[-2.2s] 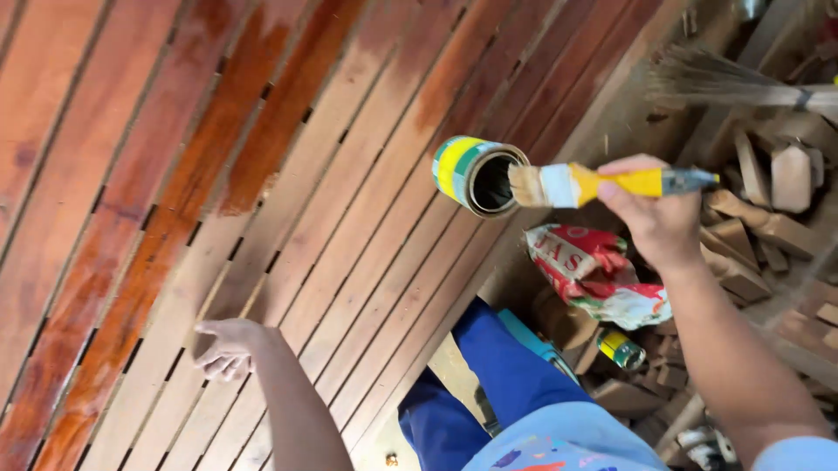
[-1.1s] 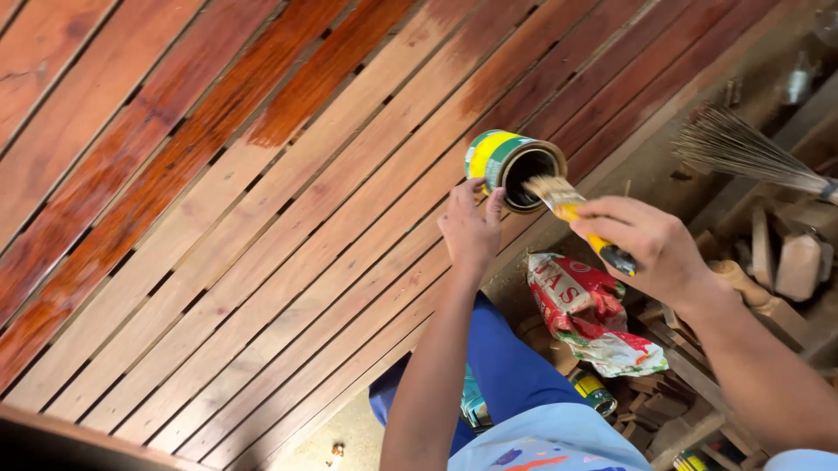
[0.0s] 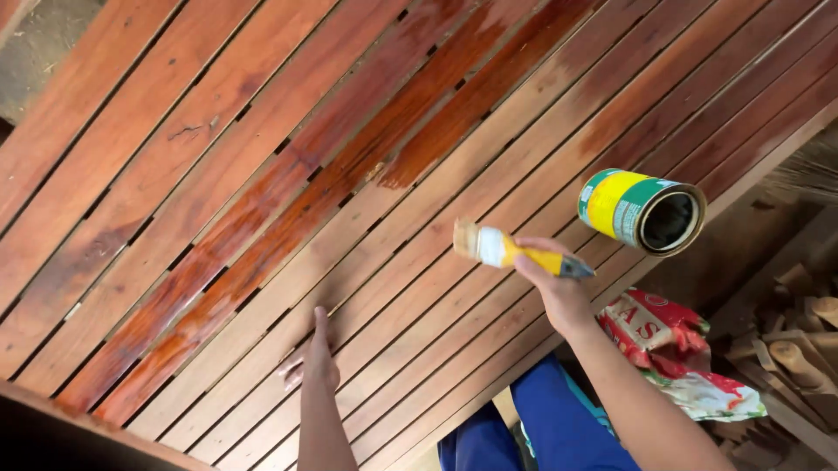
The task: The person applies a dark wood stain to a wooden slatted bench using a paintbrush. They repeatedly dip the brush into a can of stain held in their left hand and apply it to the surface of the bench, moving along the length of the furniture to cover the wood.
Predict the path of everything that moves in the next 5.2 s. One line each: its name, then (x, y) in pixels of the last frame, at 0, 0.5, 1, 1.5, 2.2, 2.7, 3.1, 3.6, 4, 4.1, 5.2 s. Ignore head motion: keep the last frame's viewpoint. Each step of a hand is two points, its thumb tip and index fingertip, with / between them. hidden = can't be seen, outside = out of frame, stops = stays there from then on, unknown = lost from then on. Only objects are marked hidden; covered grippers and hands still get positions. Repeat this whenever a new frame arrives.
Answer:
yellow-handled paintbrush: (519, 253) (461, 223) (410, 235) (332, 274) (400, 205) (390, 206) (394, 223) (306, 284) (300, 291) (284, 330) (345, 304)
left hand: (318, 310)/(317, 333) (316, 308)/(312, 339) (321, 305)/(320, 336) (319, 301)/(324, 334) (319, 305)/(325, 339) (318, 303)/(327, 335) (313, 345)/(297, 360) (321, 319)/(301, 355) (317, 329)/(302, 368) (314, 326)/(298, 367) (315, 319)/(301, 359)
right hand: (517, 262)/(517, 249) (458, 237)/(451, 229) (409, 237)/(415, 224) (345, 280)/(338, 275) (384, 225)/(394, 215) (381, 218)/(392, 212) (389, 236)/(386, 239) (306, 304)/(300, 301) (303, 305)/(302, 302) (284, 334)/(285, 326) (348, 318)/(348, 312)

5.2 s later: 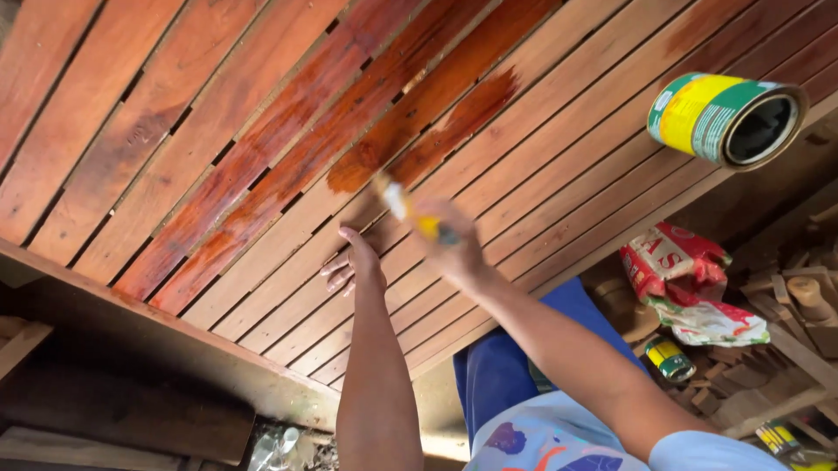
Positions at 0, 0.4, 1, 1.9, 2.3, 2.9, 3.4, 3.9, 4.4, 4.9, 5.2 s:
yellow-handled paintbrush: (411, 212) (468, 179) (454, 205) (429, 206) outside outside outside outside outside (676, 55) (655, 59)
green and yellow can of wood stain: (727, 120) (727, 120) (727, 120) (727, 120) (727, 120) (753, 128) (739, 130) (770, 140) (788, 139) stops
right hand: (413, 226)/(415, 220) (453, 194)/(464, 192) (458, 207)/(466, 201) (444, 210)/(444, 206) outside outside outside outside outside (674, 55)/(686, 35) (656, 62)/(674, 45)

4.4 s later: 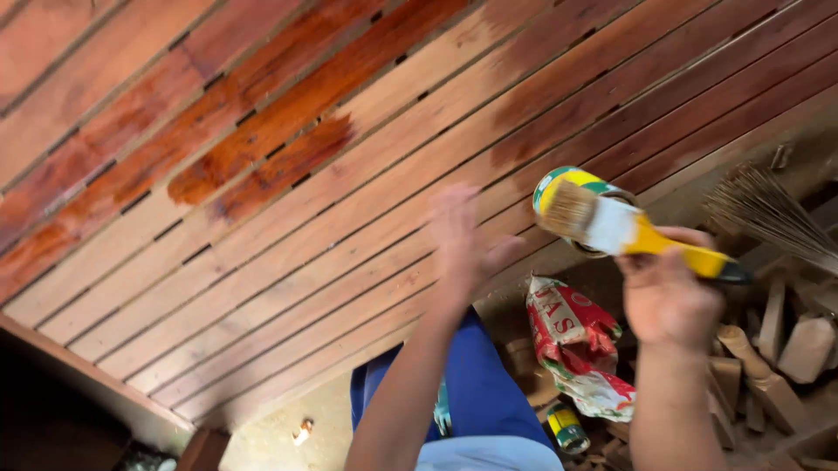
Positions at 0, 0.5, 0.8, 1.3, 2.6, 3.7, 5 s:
yellow-handled paintbrush: (639, 234) (431, 112) (408, 111) (467, 76) (486, 24) (355, 124) (626, 234)
left hand: (498, 246)/(467, 195) (357, 187)/(335, 215) (360, 196)/(344, 223) (357, 193)/(339, 220) (357, 194)/(337, 228) (363, 199)/(344, 226) (571, 230)/(556, 222)
right hand: (669, 245)/(665, 230) (429, 111)/(438, 96) (411, 115)/(422, 101) (453, 88)/(469, 76) (452, 41)/(471, 29) (350, 141)/(365, 142) (617, 229)/(629, 219)

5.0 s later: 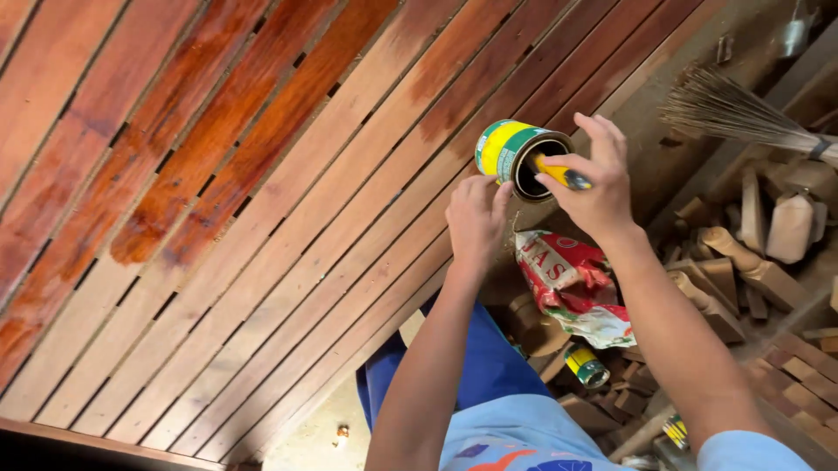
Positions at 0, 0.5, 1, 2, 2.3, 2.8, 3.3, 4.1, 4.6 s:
yellow-handled paintbrush: (555, 171) (622, 186) (488, 210) (257, 296) (308, 243) (283, 264) (335, 210) (375, 179) (468, 73)
left hand: (508, 181)/(494, 177) (517, 172)/(500, 176) (454, 359)/(474, 346) (174, 289)/(181, 330) (180, 288)/(189, 330) (183, 286)/(193, 323) (235, 286)/(208, 303) (215, 345)/(196, 325) (217, 343)/(202, 317)
right hand: (546, 169)/(553, 156) (616, 182)/(622, 183) (490, 213)/(499, 198) (266, 306)/(264, 298) (301, 256)/(301, 250) (286, 260)/(289, 257) (331, 219)/(337, 213) (379, 180)/(380, 166) (455, 92)/(468, 79)

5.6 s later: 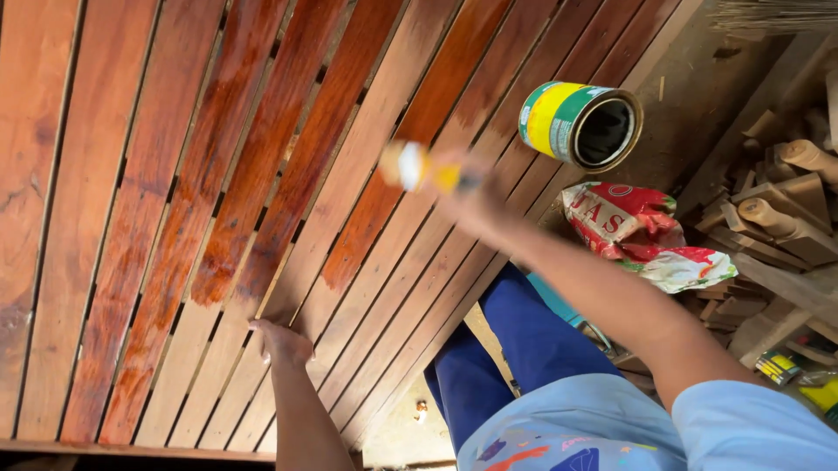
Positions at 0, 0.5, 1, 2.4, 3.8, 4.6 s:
yellow-handled paintbrush: (429, 171) (379, 163) (479, 20) (721, 149) (328, 287) (341, 257)
left hand: (242, 338)/(268, 357) (279, 323)/(269, 345) (302, 353)/(281, 345) (576, 146)/(561, 172) (234, 408)/(260, 398) (252, 438)/(249, 421)
right hand: (432, 182)/(435, 171) (392, 186)/(384, 168) (471, 36)/(479, 23) (716, 142)/(727, 142) (323, 300)/(321, 291) (328, 271)/(326, 270)

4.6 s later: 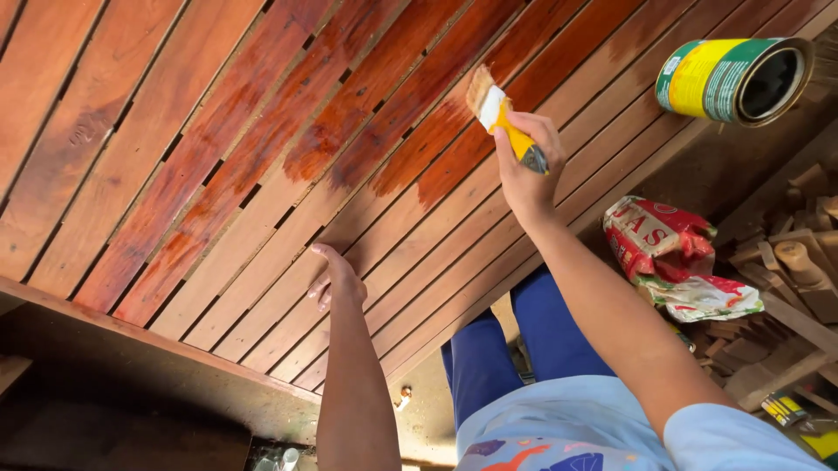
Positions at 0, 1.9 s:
yellow-handled paintbrush: (507, 123) (613, 35)
left hand: (318, 324)/(314, 308) (358, 300)/(340, 283)
right hand: (480, 140)/(488, 133) (608, 47)/(621, 30)

